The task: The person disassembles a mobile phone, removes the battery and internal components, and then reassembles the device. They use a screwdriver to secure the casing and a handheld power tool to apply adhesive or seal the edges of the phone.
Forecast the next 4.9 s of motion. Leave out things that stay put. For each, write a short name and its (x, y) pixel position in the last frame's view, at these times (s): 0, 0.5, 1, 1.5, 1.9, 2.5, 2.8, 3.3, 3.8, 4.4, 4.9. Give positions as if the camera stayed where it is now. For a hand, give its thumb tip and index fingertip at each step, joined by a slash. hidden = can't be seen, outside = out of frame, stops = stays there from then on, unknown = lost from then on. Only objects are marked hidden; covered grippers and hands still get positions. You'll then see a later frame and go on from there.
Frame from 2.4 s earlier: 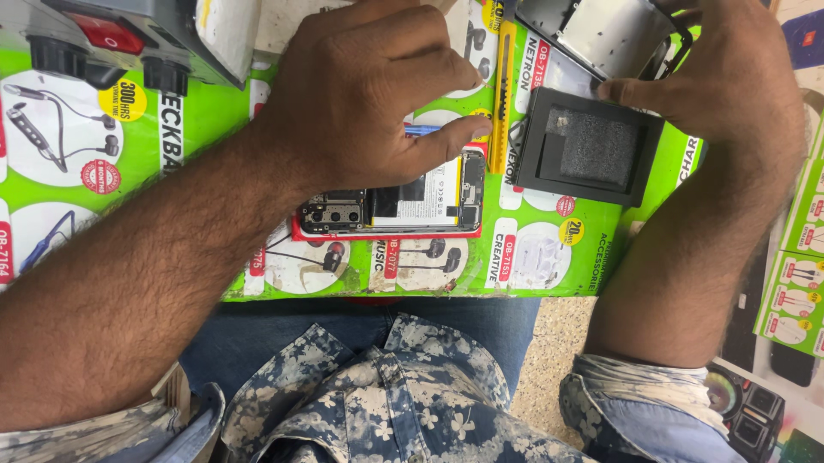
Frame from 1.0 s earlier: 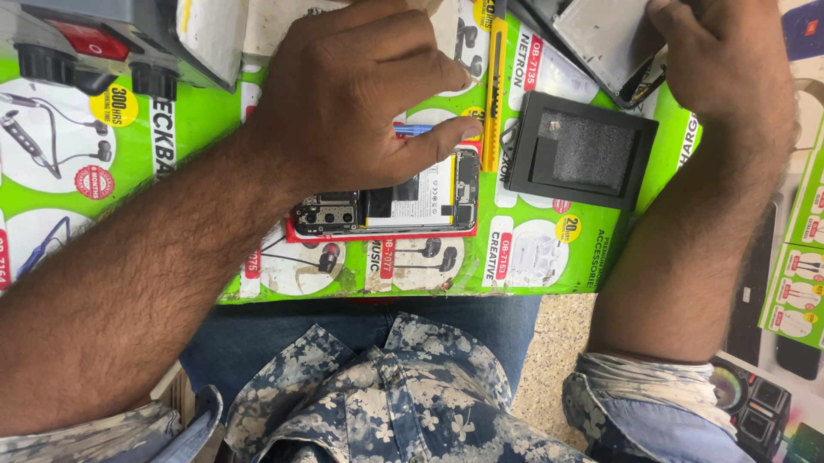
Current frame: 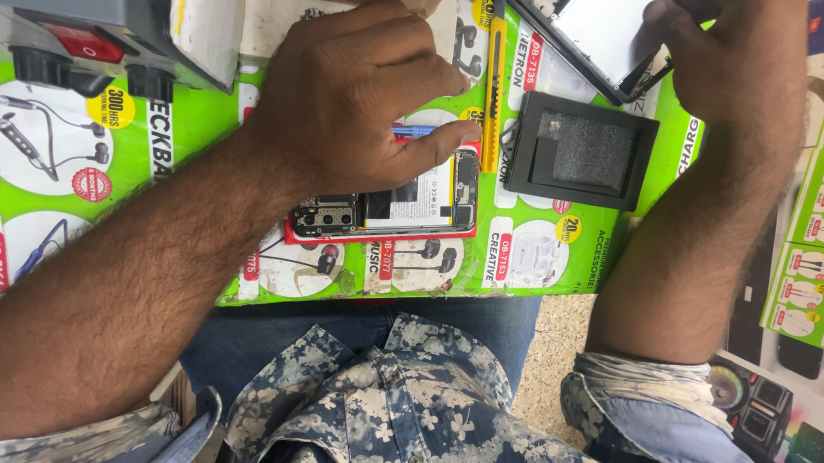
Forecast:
black phone midframe with grid-patterned sheet: (599, 39) (611, 28) (655, 13) outside outside outside (600, 79) (548, 62) (553, 12) (551, 12) (541, 24)
left hand: (463, 137)/(439, 100) (461, 139)/(439, 97) (460, 138)/(435, 101) (455, 129)/(442, 89) (460, 125)/(451, 82) (470, 108)/(451, 64) (462, 50)/(461, 15) (464, 61)/(489, 19) (451, 22)/outside (457, 33)/outside (449, 37)/outside
right hand: (672, 23)/(669, 9) (688, 30)/(695, 25) (714, 43)/(723, 38) (707, 3)/(720, 1) (735, 14)/(737, 5) (735, 3)/(755, 3) (659, 98)/(688, 102) (584, 98)/(610, 95) (600, 76)/(701, 0) (576, 72)/(591, 64) (592, 69)/(594, 82)

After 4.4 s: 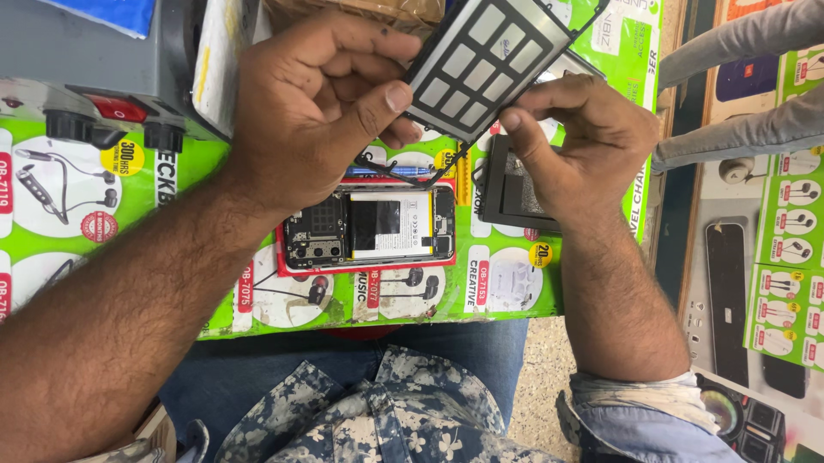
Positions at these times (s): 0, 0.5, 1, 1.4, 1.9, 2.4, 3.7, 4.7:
opened smartphone: (367, 228) (367, 228) (367, 228) (367, 228) (367, 228) (367, 228) (331, 212) (329, 212)
black phone midframe with grid-patterned sheet: (482, 67) (477, 76) (472, 80) (450, 134) (389, 201) (336, 228) (325, 230) (324, 231)
left hand: (403, 89)/(406, 50) (398, 92)/(402, 60) (395, 85)/(395, 60) (400, 123)/(405, 92) (375, 148)/(355, 90) (248, 291)/(191, 245) (278, 279)/(231, 223) (276, 279)/(240, 228)
right hand: (512, 112)/(525, 105) (529, 108)/(532, 118) (619, 66)/(655, 20) (475, 195)/(514, 105) (404, 249)/(406, 181) (367, 271)/(357, 209) (366, 264)/(349, 201) (370, 275)/(344, 206)

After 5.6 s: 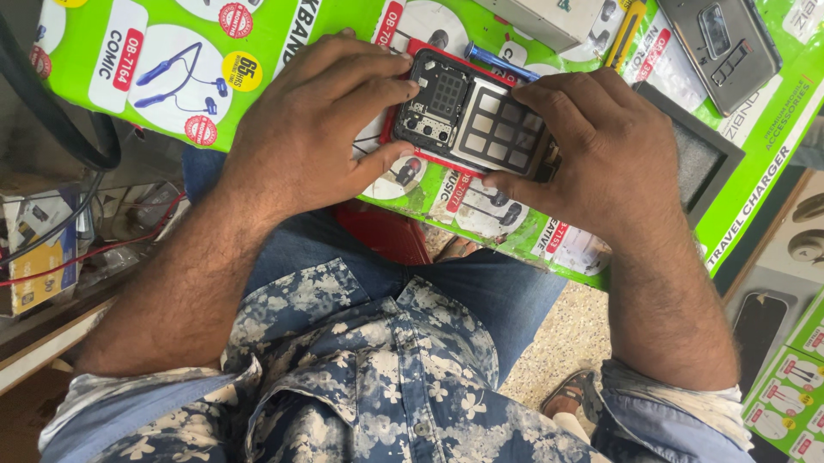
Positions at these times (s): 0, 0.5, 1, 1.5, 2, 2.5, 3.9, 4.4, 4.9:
opened smartphone: (472, 118) (471, 121) (493, 128) (471, 113) (473, 119) (511, 149) (590, 200) (561, 168) (545, 167)
black phone midframe with grid-patterned sheet: (488, 123) (486, 127) (502, 123) (474, 105) (476, 111) (521, 142) (593, 181) (566, 154) (546, 158)
left hand: (405, 153)/(407, 91) (401, 153)/(410, 83) (417, 132)/(436, 99) (428, 126)/(431, 90) (434, 125)/(445, 91) (513, 171)/(511, 122) (561, 212)/(566, 168) (538, 174)/(555, 150) (501, 179)/(534, 154)
right hand: (492, 184)/(524, 94) (503, 187)/(521, 96) (526, 182)/(532, 112) (514, 136)/(519, 112) (513, 137)/(521, 111) (538, 152)/(563, 123) (638, 213)/(662, 180) (562, 190)/(596, 168) (542, 173)/(573, 158)

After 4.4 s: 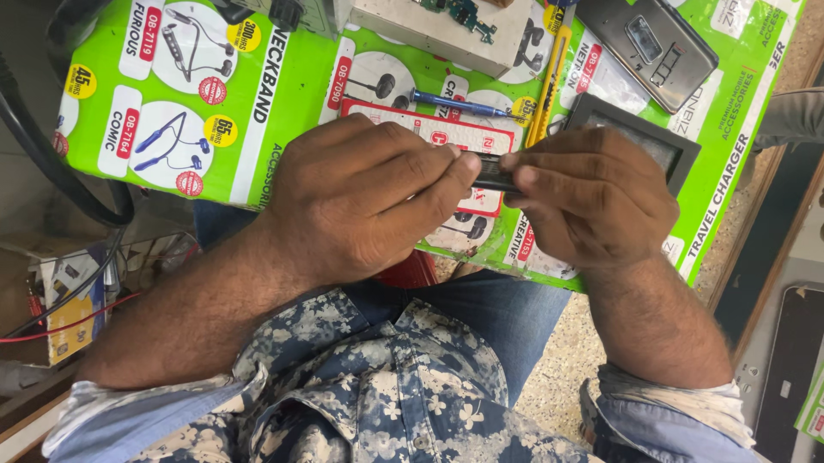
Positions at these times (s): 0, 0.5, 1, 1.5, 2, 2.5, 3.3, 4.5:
opened smartphone: (487, 180) (474, 180) (475, 186) (465, 178) (481, 167) (512, 191) (518, 180) (528, 188)
black phone midframe with grid-patterned sheet: (489, 167) (475, 172) (479, 174) (474, 160) (495, 149) (512, 137) (507, 125) (526, 157)
left hand: (462, 188)/(469, 165) (434, 196)/(453, 170) (461, 191)/(453, 174) (441, 193)/(441, 171) (466, 183)/(467, 137) (491, 188)/(508, 181) (511, 202)/(511, 182) (474, 190)/(486, 178)
right hand: (500, 199)/(524, 176) (484, 185)/(502, 169) (479, 183)/(493, 173) (486, 181)/(502, 161) (504, 161)/(530, 143) (509, 164)/(524, 173) (537, 167)/(544, 173) (567, 185)/(598, 170)

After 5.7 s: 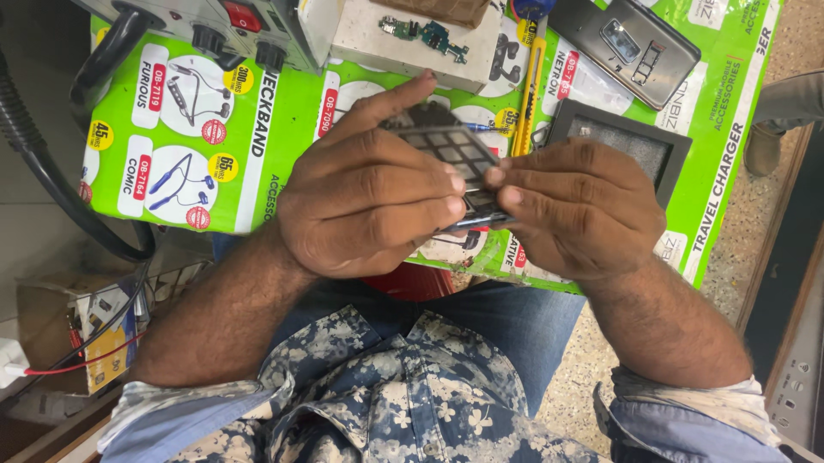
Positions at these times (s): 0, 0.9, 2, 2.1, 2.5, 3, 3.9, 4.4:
opened smartphone: (479, 210) (441, 190) (426, 199) (407, 198) (429, 197) (419, 198) (584, 98) (571, 88)
black phone midframe with grid-patterned sheet: (453, 154) (443, 186) (428, 196) (420, 185) (430, 191) (418, 186) hidden hidden
left hand: (462, 214)/(459, 218) (436, 190)/(440, 186) (436, 213)/(433, 193) (434, 223)/(417, 188) (403, 200)/(430, 193) (420, 214)/(412, 210) (553, 79)/outside (528, 57)/(544, 17)
right hand: (485, 207)/(499, 189) (473, 199)/(491, 185) (451, 192)/(461, 179) (464, 190)/(476, 179) (458, 188)/(464, 176) (455, 192)/(463, 185) (615, 131)/(519, 99) (588, 149)/(532, 76)

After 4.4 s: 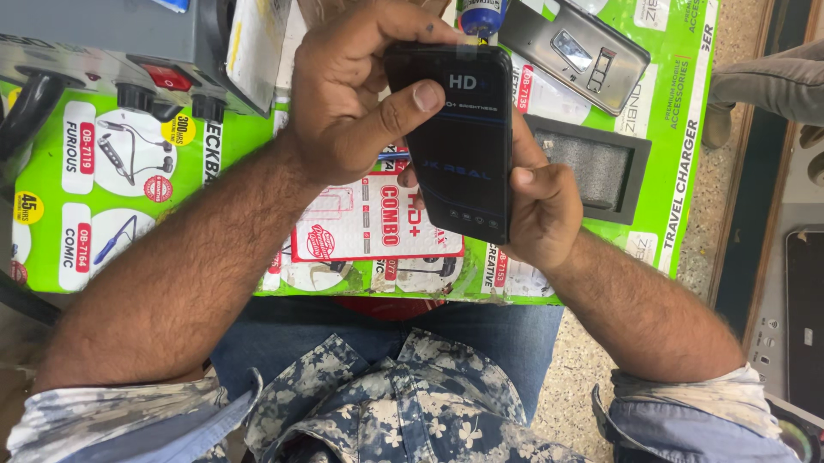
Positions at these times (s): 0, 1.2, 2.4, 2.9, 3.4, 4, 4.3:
opened smartphone: (457, 141) (512, 113) (380, 214) stops
thick blue electric screwdriver: (482, 15) (482, 15) (482, 15) hidden hidden (581, 54) (574, 60)
slim blue precision screwdriver: (394, 157) (394, 157) (394, 157) (394, 157) (394, 157) (394, 157) (412, 142)
left hand: (436, 91)/(448, 46) (409, 175)/(359, 55) (509, 15)/outside unknown
right hand: (522, 169)/(460, 95) (580, 143)/(470, 94) (390, 249)/(399, 211) (505, 130)/(532, 120) (557, 107)/(669, 20) (509, 85)/(558, 60) (512, 87)/(564, 60)

